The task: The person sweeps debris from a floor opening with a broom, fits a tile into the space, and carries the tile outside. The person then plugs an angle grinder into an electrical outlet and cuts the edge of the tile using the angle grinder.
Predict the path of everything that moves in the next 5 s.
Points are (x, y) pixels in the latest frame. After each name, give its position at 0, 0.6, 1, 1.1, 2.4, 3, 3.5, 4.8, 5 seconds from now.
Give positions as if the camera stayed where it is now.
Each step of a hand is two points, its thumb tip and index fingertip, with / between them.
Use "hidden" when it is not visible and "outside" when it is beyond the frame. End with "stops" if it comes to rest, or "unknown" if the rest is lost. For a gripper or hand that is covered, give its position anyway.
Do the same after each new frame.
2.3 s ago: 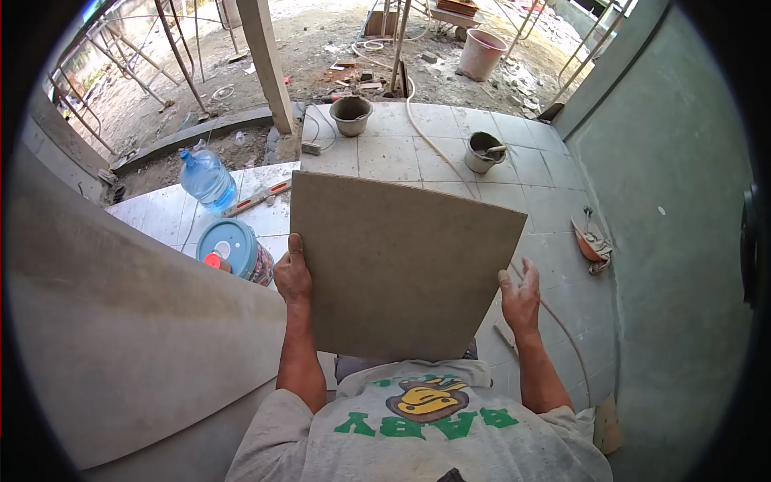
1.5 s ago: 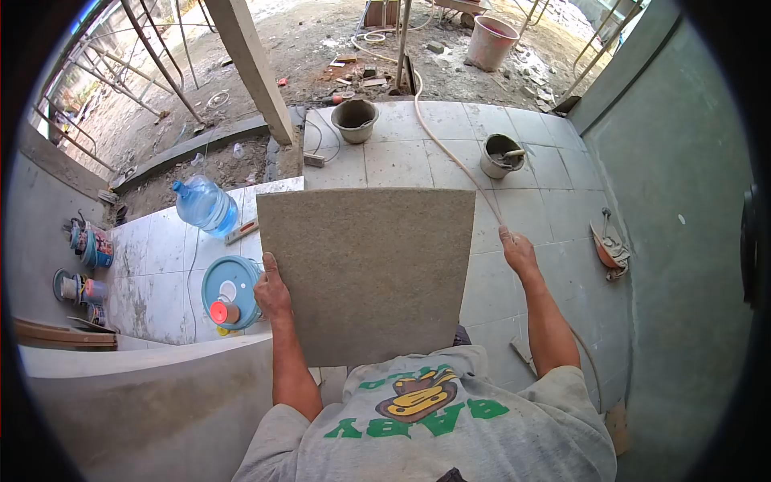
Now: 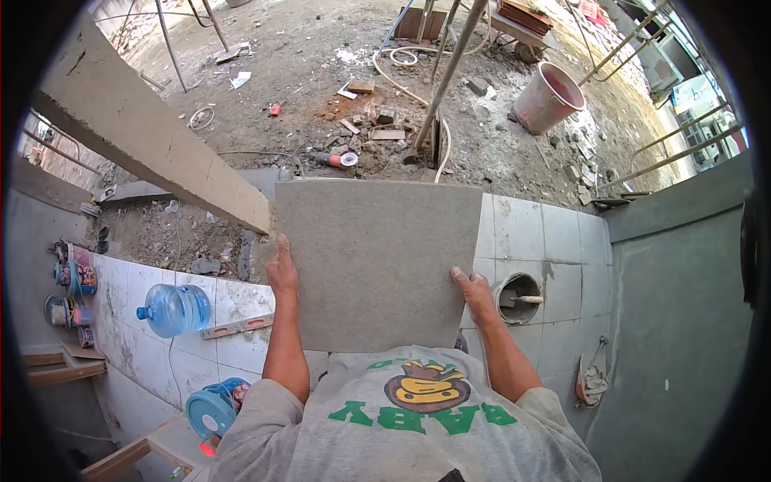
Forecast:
gray square tile: (377, 265) (419, 175) (412, 139) (409, 144) (334, 30) (348, 1) (360, 18) (364, 91) (367, 88)
left hand: (283, 237)/(294, 256) (348, 158)/(348, 171) (355, 124)/(345, 137) (351, 131)/(342, 145) (293, 18)/(294, 27) outside outside (389, 79)/(391, 80) (377, 79)/(383, 75)
right hand: (453, 270)/(463, 269) (471, 144)/(473, 154) (462, 113)/(467, 126) (449, 108)/(455, 120) (372, 15)/(372, 20) (374, 1)/(374, 6) (356, 27)/(354, 34) (341, 85)/(337, 86) (339, 84)/(335, 85)

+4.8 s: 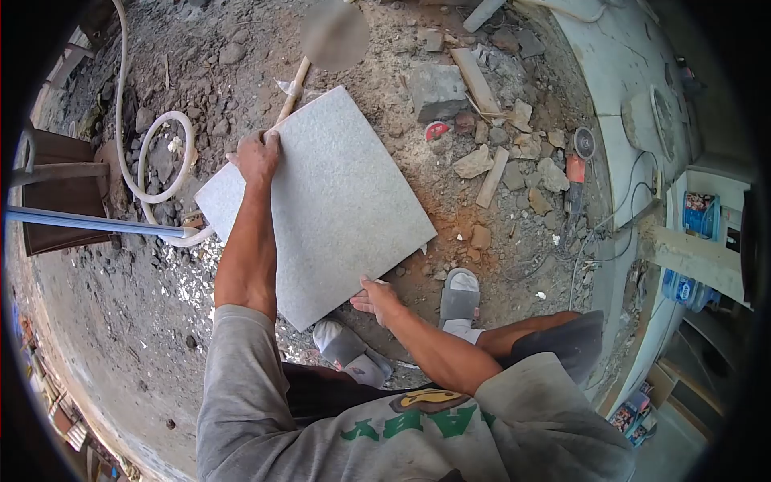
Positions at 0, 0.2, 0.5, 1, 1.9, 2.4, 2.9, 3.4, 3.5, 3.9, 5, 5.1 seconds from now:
red angle grinder: (576, 169) (576, 169) (576, 169) (576, 164) (544, 117) (500, 177) (454, 226) (438, 244) (450, 243) (498, 264) (505, 287) (518, 291)
left hand: (277, 134)/(266, 134) (305, 165)/(273, 156) (330, 189)/(299, 176) (331, 211)/(310, 206) (586, 191)/(548, 172) (492, 277)/(481, 252) (450, 355)/(452, 277) (429, 351)/(437, 304) (443, 336)/(448, 296) (475, 340)/(483, 310) (477, 393)/(478, 346) (479, 396)/(483, 349)
right hand: (362, 276)/(358, 286) (371, 280)/(372, 292) (480, 214)/(480, 212) (564, 172)/(582, 179) (558, 129)/(537, 132) (510, 194)/(479, 174) (518, 236)/(454, 202) (494, 254)/(432, 228) (499, 249)/(442, 232) (540, 275)/(496, 249) (560, 312)/(513, 282) (573, 321)/(530, 283)

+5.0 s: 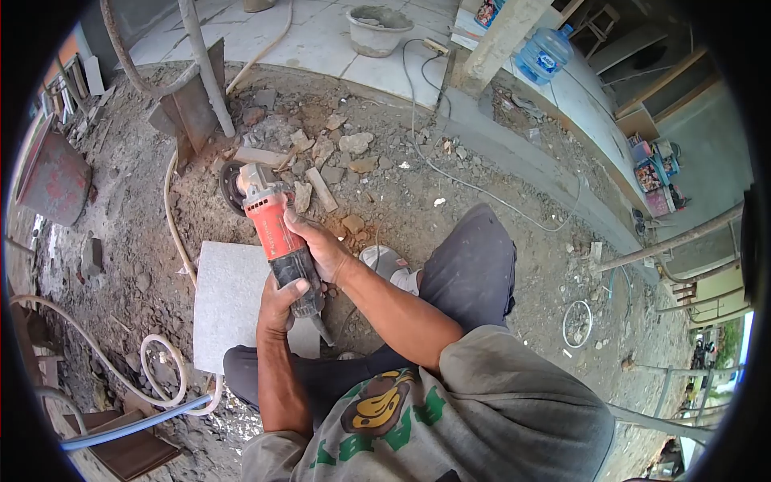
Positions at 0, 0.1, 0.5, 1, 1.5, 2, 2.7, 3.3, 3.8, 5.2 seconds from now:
red angle grinder: (277, 234) (280, 228) (291, 224) (304, 214) (305, 213) (302, 216) (327, 201) (352, 177) (364, 176) (359, 117)
left hand: (304, 282)/(310, 267) (305, 281)/(311, 265) (317, 280)/(320, 263) (333, 264)/(323, 247) (325, 260)/(325, 249) (322, 264)/(322, 253) (345, 259)/(333, 238) (375, 252)/(362, 227) (377, 251)/(337, 230) (335, 215)/(325, 222)
right hand: (293, 211)/(272, 229) (297, 206)/(275, 221) (314, 201)/(286, 213) (327, 191)/(291, 200) (330, 186)/(296, 200) (329, 185)/(295, 202) (309, 208)/(319, 198) (355, 178)/(333, 179) (346, 186)/(351, 179) (358, 128)/(368, 122)

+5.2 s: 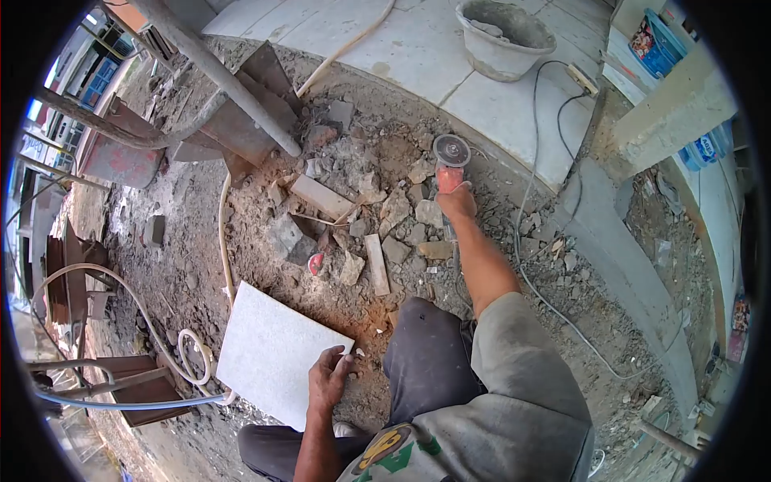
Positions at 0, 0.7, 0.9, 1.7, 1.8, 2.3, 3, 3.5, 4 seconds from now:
left hand: (348, 357)/(342, 349) (375, 330)/(370, 320) (335, 354)/(331, 337) unknown
right hand: (443, 199)/(462, 190) (450, 210)/(476, 203) (508, 277)/(518, 283) outside outside (652, 472)/(649, 469) unknown

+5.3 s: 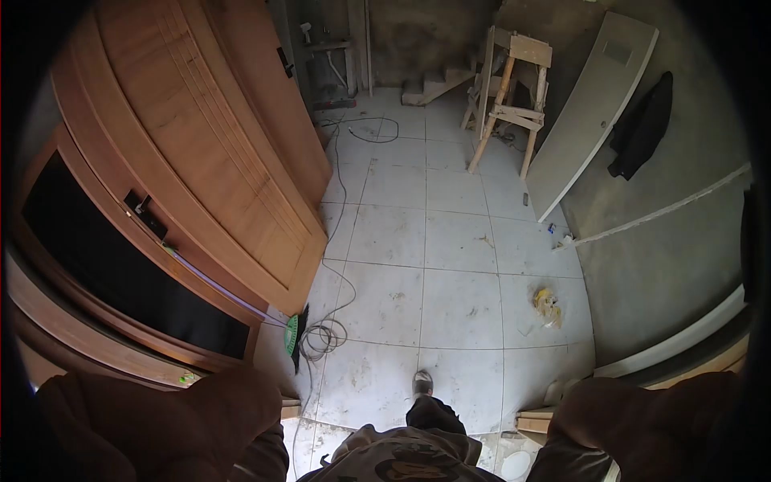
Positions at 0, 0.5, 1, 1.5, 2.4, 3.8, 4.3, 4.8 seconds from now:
extension cord with white plug: (363, 118) (363, 118) (363, 118) (363, 118) (363, 118) (360, 123) (381, 92) (375, 70)

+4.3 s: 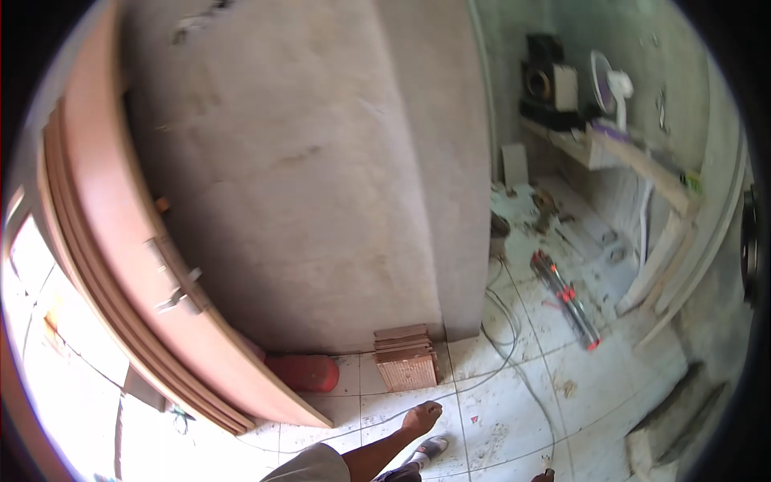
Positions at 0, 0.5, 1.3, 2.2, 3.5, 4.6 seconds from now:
extension cord with white plug: (548, 468) outside (186, 436) (184, 345) (208, 325) (202, 386)
white wired electrical socket: (195, 22) (195, 22) (195, 22) (192, 23) hidden (192, 242)
left hand: (441, 410)/(439, 407) outside (182, 447)/(204, 457) (182, 354)/(196, 364) (207, 331)/(214, 344) (204, 393)/(215, 405)
right hand: (540, 471)/(545, 473) outside (202, 457)/(206, 438) (193, 21)/(192, 7) (169, 46)/(172, 36) (183, 243)/(189, 243)

